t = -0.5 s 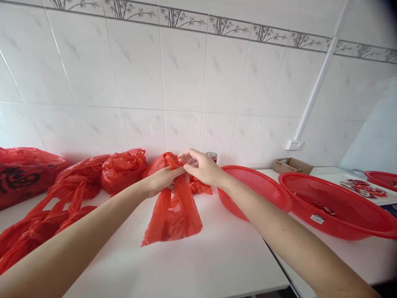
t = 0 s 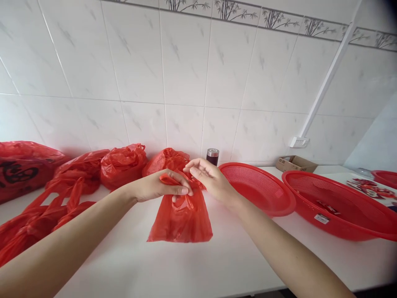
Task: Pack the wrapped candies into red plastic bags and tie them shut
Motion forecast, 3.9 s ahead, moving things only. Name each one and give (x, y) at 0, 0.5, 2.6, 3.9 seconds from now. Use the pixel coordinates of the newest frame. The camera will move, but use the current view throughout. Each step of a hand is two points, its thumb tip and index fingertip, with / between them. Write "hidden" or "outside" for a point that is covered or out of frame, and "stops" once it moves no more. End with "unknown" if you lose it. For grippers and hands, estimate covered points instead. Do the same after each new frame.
red plastic bag of candies: (182, 215) (186, 228) (178, 237) (99, 223)
left hand: (189, 189)/(190, 197) (182, 194)/(189, 196) unknown
right hand: (191, 172)/(186, 174) (195, 192)/(194, 203) (205, 224)/(216, 235) (189, 210)/(188, 203)

